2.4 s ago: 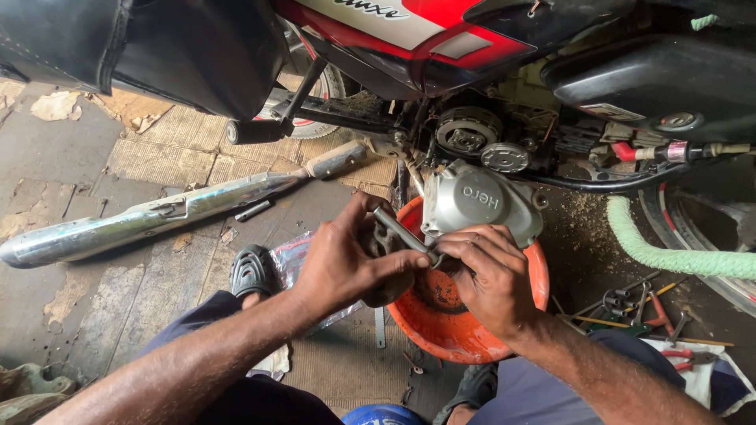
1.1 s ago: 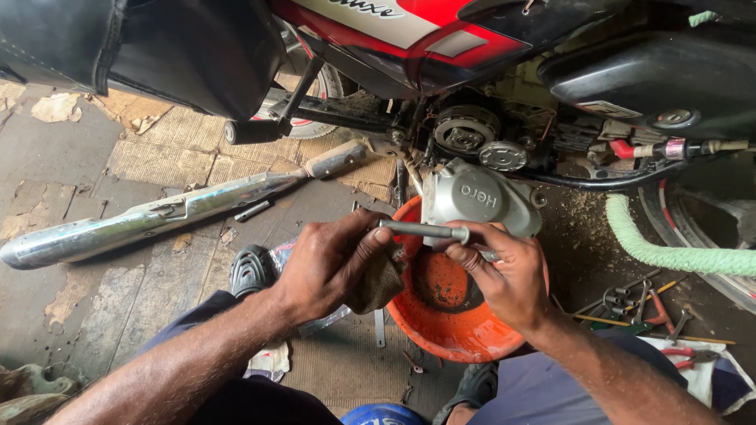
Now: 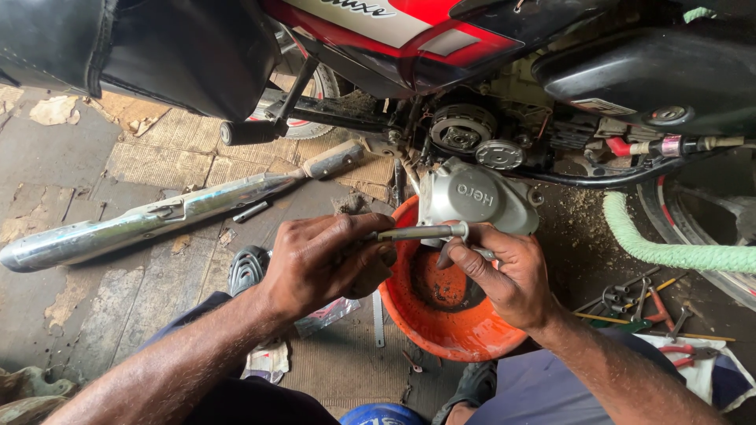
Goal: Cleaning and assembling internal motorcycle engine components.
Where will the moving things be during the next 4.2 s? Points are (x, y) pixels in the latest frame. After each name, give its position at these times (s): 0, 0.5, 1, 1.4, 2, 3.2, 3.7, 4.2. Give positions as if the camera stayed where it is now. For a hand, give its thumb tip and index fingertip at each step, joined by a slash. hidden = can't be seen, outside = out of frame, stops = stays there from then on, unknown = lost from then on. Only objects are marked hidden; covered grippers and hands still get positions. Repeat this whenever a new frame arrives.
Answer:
metal shaft with lever arm: (428, 233) (426, 227) (427, 240) (423, 267) (449, 309) (447, 247) (439, 297) (456, 294)
dirty brown rag: (369, 269) (368, 270) (378, 272) (376, 284) (372, 305) (371, 299) (369, 325) (380, 323)
left hand: (380, 250)/(383, 219) (381, 237)/(377, 217) (394, 249)/(388, 232) (396, 256)/(391, 249) (407, 267)/(401, 266) (394, 246)/(386, 257) (399, 287)/(391, 286) (397, 303)/(390, 289)
right hand: (458, 251)/(443, 237) (462, 250)/(441, 216) (448, 249)/(435, 236) (425, 282)/(421, 266) (424, 276)/(429, 306) (501, 214)/(442, 239) (521, 268)/(463, 320) (523, 262)/(466, 290)

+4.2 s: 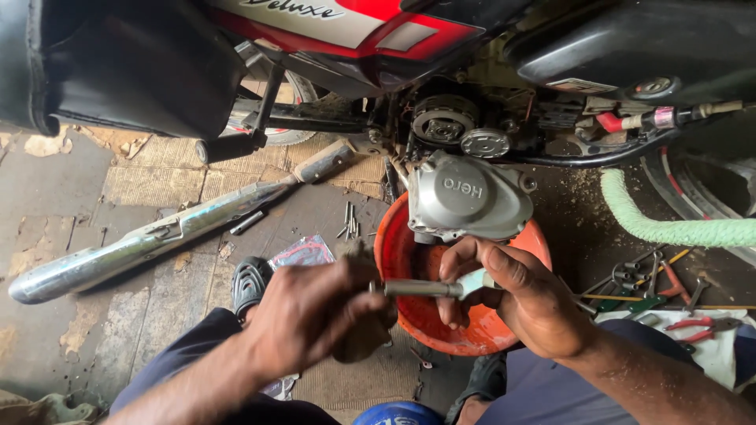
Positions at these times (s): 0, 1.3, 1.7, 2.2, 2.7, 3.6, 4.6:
metal shaft with lever arm: (435, 288) (449, 288) (440, 293) (436, 298) (434, 311) (413, 286) (408, 231)
dirty brown rag: (360, 325) (331, 289) (373, 313) (362, 268) (373, 279) (348, 313) (414, 297)
left hand: (375, 303)/(369, 289) (346, 255)/(350, 257) (396, 323)/(391, 284) (379, 336)/(395, 312) (378, 346)/(397, 327) (367, 309)/(363, 283) (169, 157)/(197, 161)
right hand: (497, 250)/(447, 283) (511, 267)/(478, 273) (487, 293)/(483, 287) (481, 280)/(476, 290) (480, 304)/(474, 300) (466, 303)/(457, 284) (424, 246)/(402, 262)

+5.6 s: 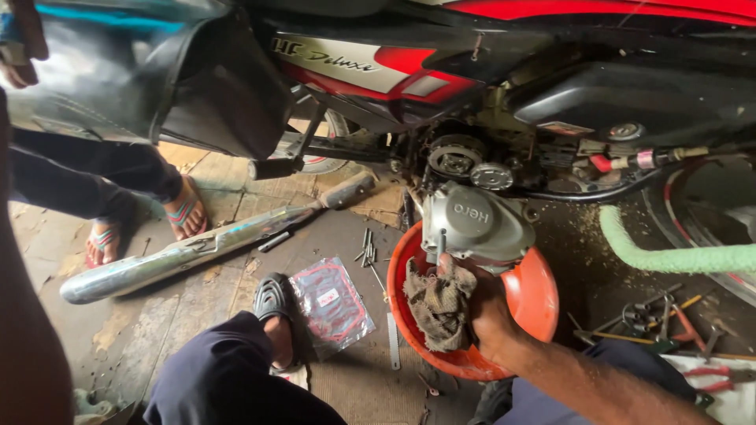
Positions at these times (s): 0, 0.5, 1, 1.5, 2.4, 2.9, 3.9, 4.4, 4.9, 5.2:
metal shaft with lever arm: (442, 244) (434, 244) (432, 242) (433, 249) (421, 279) (409, 284) (416, 310) (416, 272) (410, 296) (411, 293)
dirty brown rag: (438, 302) (436, 301) (434, 297) (437, 306) (413, 322) (403, 324) (410, 327) (414, 323) (425, 336) (420, 340)
right hand: (452, 260)/(434, 274) (444, 262)/(433, 276) (444, 257)/(431, 267) (445, 265)/(436, 278) (431, 301)/(427, 273) (416, 284)/(417, 291) (418, 290)/(421, 293) (430, 265)/(412, 281) (425, 298)/(412, 290) (429, 304)/(407, 289)

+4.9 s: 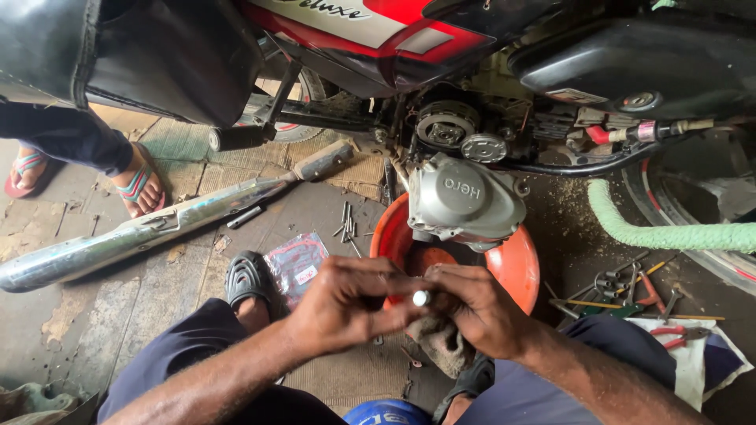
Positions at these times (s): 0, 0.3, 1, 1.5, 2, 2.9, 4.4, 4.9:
metal shaft with lever arm: (422, 299) (424, 296) (425, 310) (406, 298) (418, 266) (430, 258) (412, 263) (422, 246)
dirty brown rag: (438, 341) (433, 346) (437, 345) (426, 339) (439, 304) (449, 318) (437, 319) (442, 333)
left hand: (417, 316)/(426, 289) (430, 318)/(438, 282) (427, 326)/(424, 305) (436, 314)/(438, 299) (407, 286)/(411, 263) (399, 279)/(405, 257) (353, 221)/(361, 219) (376, 259)/(393, 234)
right hand: (436, 298)/(420, 288) (440, 304)/(416, 289) (429, 314)/(427, 289) (431, 303)/(421, 277) (435, 272)/(428, 236) (452, 270)/(435, 231) (434, 270)/(419, 250) (444, 255)/(421, 260)

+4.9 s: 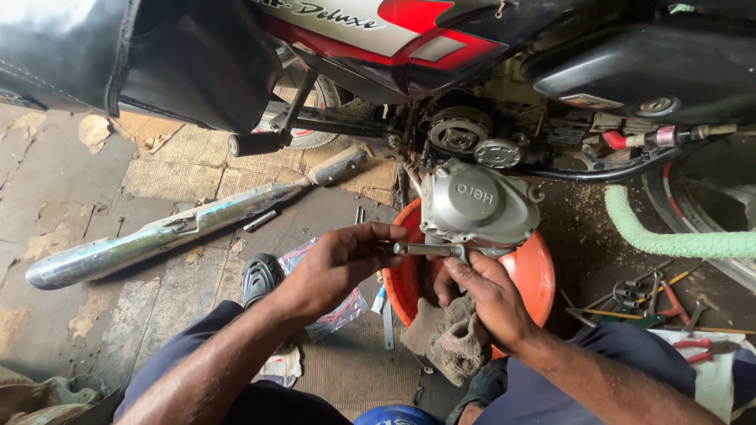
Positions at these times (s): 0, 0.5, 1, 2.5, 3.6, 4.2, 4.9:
metal shaft with lever arm: (430, 250) (428, 250) (427, 259) (409, 281) (410, 276) (426, 276) (434, 267)
dirty brown rag: (449, 338) (447, 324) (446, 320) (443, 329) (453, 330) (450, 333) (447, 342)
left hand: (385, 262)/(402, 238) (379, 260)/(402, 235) (380, 260)/(402, 239) (423, 294)/(422, 267) (422, 293)/(430, 256) (415, 280)/(428, 264) (427, 283)/(434, 250)
right hand: (452, 260)/(429, 265) (451, 260)/(434, 256) (450, 265)/(441, 247) (451, 288)/(427, 238) (436, 287)/(435, 228) (438, 284)/(445, 222) (437, 274)/(429, 259)

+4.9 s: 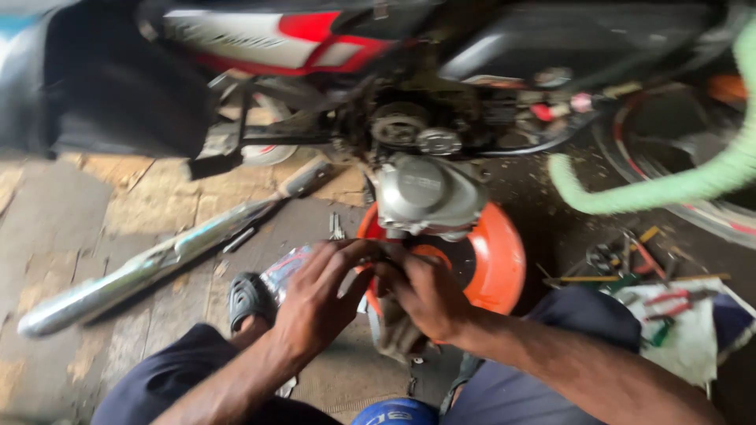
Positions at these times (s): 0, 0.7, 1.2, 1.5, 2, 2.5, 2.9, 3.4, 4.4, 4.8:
metal shaft with lever arm: (376, 262) (447, 213) (557, 263) (538, 319) (460, 329) (467, 297) (533, 257) (497, 237) (479, 251) (500, 257)
dirty brown rag: (399, 331) (383, 347) (319, 324) (318, 337) (303, 300) (280, 298) (338, 240) (360, 237) (374, 244) (399, 223)
silver Hero engine cover: (429, 196) (429, 196) (429, 196) (429, 196) (429, 196) (429, 196) (429, 196) (428, 210) (438, 207) (471, 189)
left hand: (370, 278)/(367, 246) (380, 329)/(388, 310) (307, 315)/(322, 287) (304, 315)/(313, 294) (275, 268)/(297, 269) (272, 248)/(283, 247) (358, 187)/(356, 198) (386, 187)/(384, 205) (390, 193)/(397, 191) (436, 178)/(415, 157)
right hand: (382, 268)/(374, 256) (478, 231)/(452, 235) (587, 287)/(554, 270) (560, 335)/(529, 308) (482, 337)/(455, 310) (489, 287)/(461, 293) (543, 233)/(534, 252) (517, 237)/(501, 241) (503, 234)/(495, 237) (529, 243)/(514, 241)

